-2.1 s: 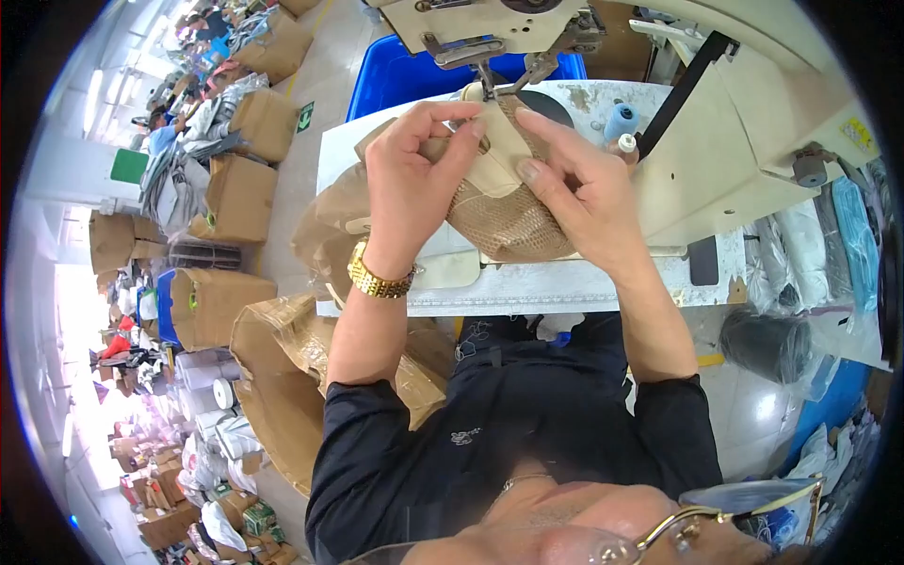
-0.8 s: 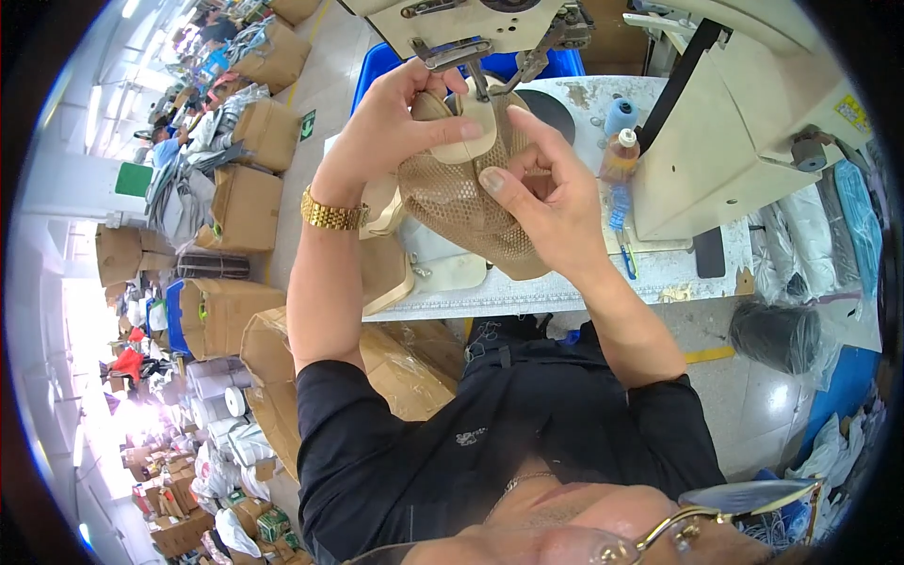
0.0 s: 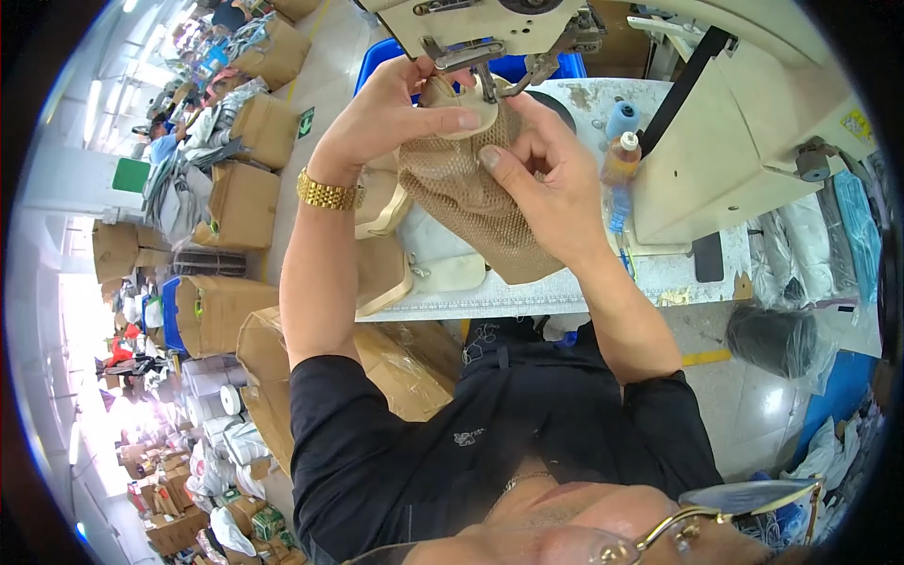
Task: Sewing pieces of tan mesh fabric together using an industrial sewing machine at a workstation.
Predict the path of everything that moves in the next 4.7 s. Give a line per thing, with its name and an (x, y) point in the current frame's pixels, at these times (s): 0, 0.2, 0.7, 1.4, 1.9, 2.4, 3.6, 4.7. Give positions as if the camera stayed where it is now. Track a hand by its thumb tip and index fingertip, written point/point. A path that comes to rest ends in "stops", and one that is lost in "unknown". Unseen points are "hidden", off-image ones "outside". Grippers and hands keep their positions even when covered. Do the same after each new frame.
tan mesh pouch with cream trim: (469, 172) (473, 173) (494, 169) (488, 143) (505, 144) (498, 142) (513, 132) (534, 114)
left hand: (476, 123)/(470, 84) (478, 119)/(468, 87) (482, 117)/(464, 102) (482, 112)/(467, 96) (484, 105)/(462, 94) (481, 110)/(460, 101) (481, 94)/(455, 102) (516, 57)/(514, 75)
right hand: (490, 159)/(509, 102) (492, 153)/(507, 100) (506, 127)/(515, 93) (497, 174)/(511, 169) (530, 129)/(538, 111) (519, 118)/(531, 99) (552, 106)/(541, 91) unknown

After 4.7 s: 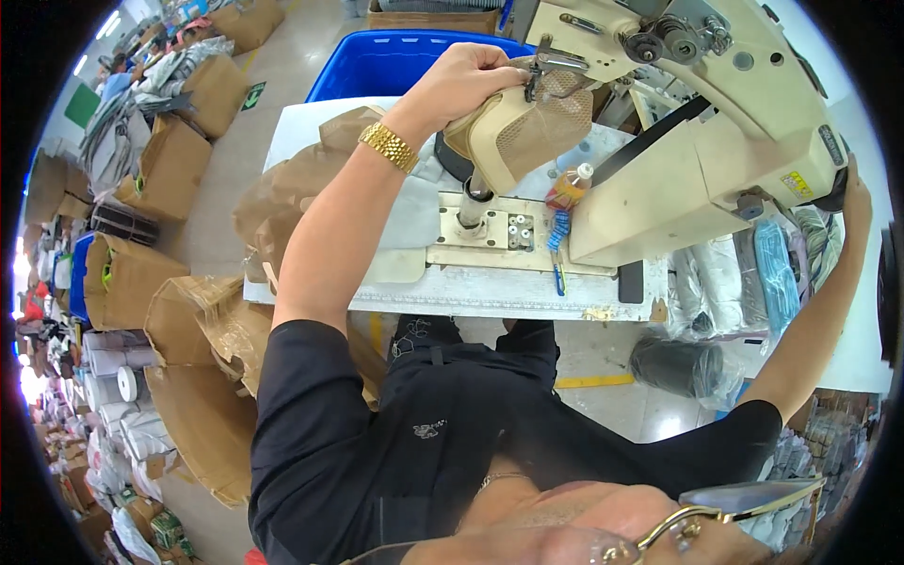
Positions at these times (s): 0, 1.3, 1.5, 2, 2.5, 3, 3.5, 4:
tan mesh pouch with cream trim: (520, 127) (477, 171) (478, 174) (484, 177) stops
left hand: (523, 76)/(511, 90) (497, 123)/(495, 102) (489, 114)/(481, 105) (495, 119)/(499, 95) (492, 126)/(496, 100) (493, 131)/(498, 104) (519, 151)/(499, 99) (513, 144)/(493, 90)
right hand: (846, 156)/(841, 161) (686, 194)/(686, 167) (524, 129)/(523, 113) (510, 131)/(515, 111) (525, 132)/(520, 111) (524, 139)/(520, 110) (527, 127)/(516, 108) (526, 125)/(518, 107)

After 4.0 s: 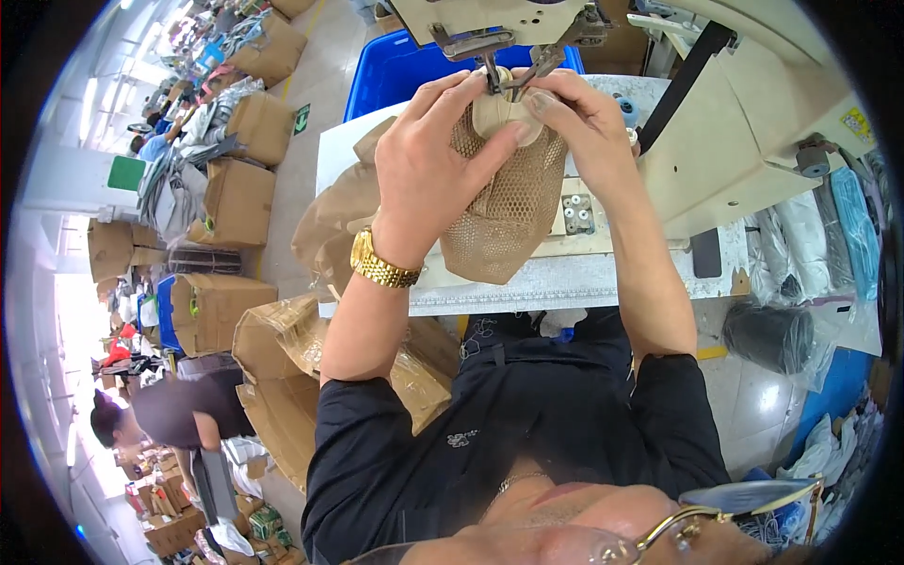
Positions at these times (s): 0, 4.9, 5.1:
tan mesh pouch with cream trim: (503, 181) (490, 166) (497, 152)
left hand: (518, 135)/(478, 82) (490, 127)/(464, 85) (519, 182)/(499, 128)

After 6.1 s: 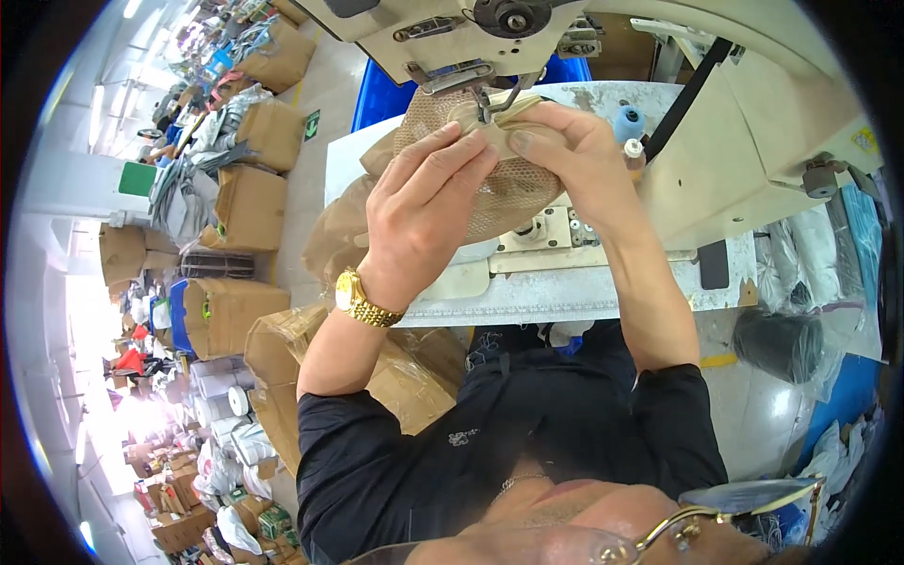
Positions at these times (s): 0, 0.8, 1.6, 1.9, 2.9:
left hand: (468, 177)/(488, 153) (461, 165)/(484, 144) (464, 150)/(481, 132) (468, 151)/(479, 128) (479, 136)/(470, 116)
right hand: (517, 143)/(500, 123) (513, 136)/(502, 118) (509, 138)/(507, 129) (511, 140)/(509, 126) (701, 152)/(703, 113)

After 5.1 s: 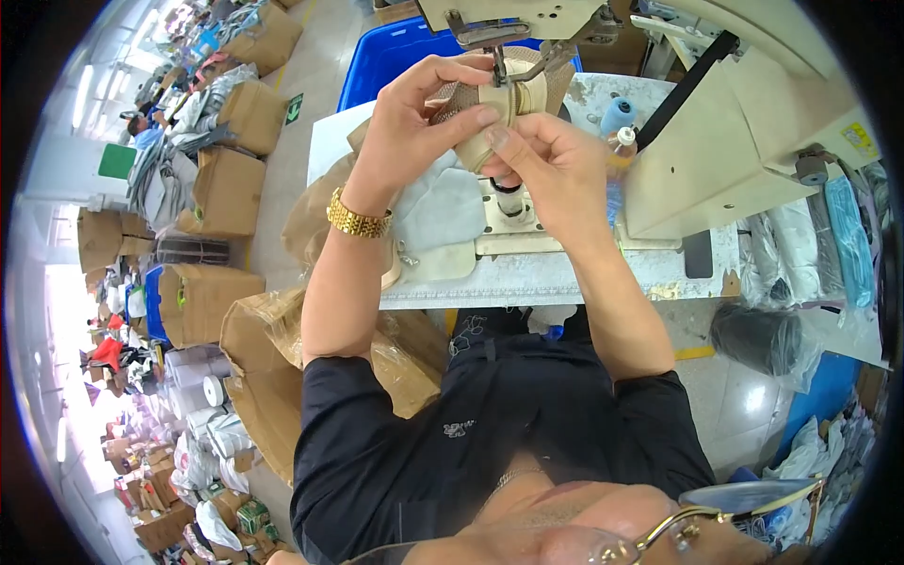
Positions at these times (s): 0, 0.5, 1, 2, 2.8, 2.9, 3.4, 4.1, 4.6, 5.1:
tan mesh pouch with cream trim: (494, 110) (494, 111) (494, 108) (489, 113) (483, 115) (481, 115) (468, 134) (463, 181) (456, 169) (472, 163)
left hand: (490, 115)/(482, 82) (483, 110)/(480, 82) (485, 112)/(479, 83) (490, 98)/(476, 79) (488, 93)/(470, 89) (489, 91)/(466, 87) (490, 91)/(476, 78) (487, 108)/(481, 86) (480, 96)/(479, 75) (486, 139)/(490, 102)
right hand: (494, 131)/(490, 141) (516, 113)/(493, 122) (507, 114)/(495, 119) (507, 108)/(500, 114) (499, 115)/(498, 129) (498, 117)/(496, 129) (493, 150)/(490, 147) (485, 183)/(495, 116) (481, 179)/(492, 115) (496, 182)/(497, 123)

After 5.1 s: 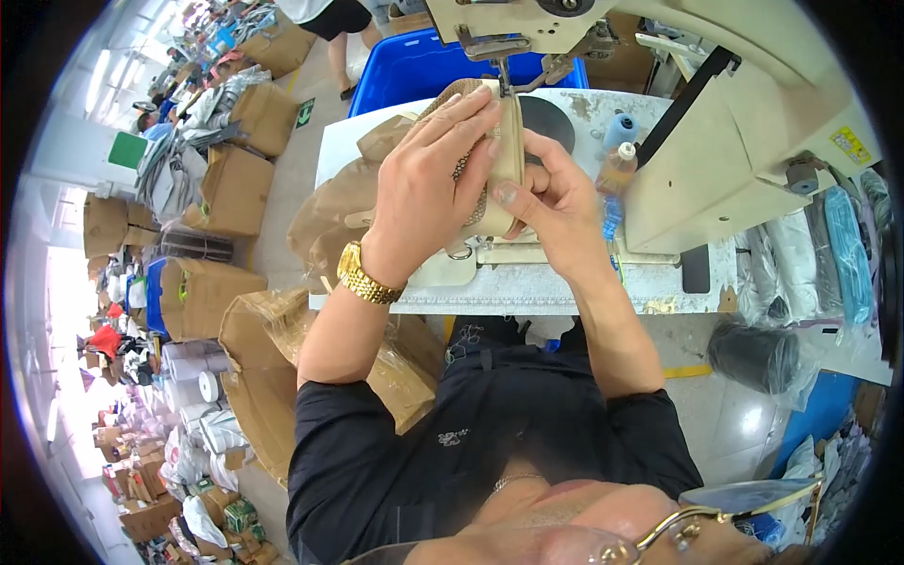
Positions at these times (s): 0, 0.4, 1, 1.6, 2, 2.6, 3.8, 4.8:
tan mesh pouch with cream trim: (477, 169) (478, 164) (476, 155) (469, 150) (462, 148) (454, 153) (440, 168) (479, 189)
left hand: (491, 147)/(497, 112) (494, 140)/(496, 105) (485, 165)/(493, 120) (491, 141)/(493, 97) (490, 126)/(486, 80) (492, 124)/(490, 79) (491, 112)/(495, 82) (487, 102)/(499, 71)
right hand: (499, 188)/(503, 133) (500, 178)/(499, 128) (501, 180)/(495, 145) (502, 152)/(494, 136) (505, 136)/(499, 132) (502, 133)/(494, 133) (497, 151)/(505, 144) (532, 138)/(519, 131)

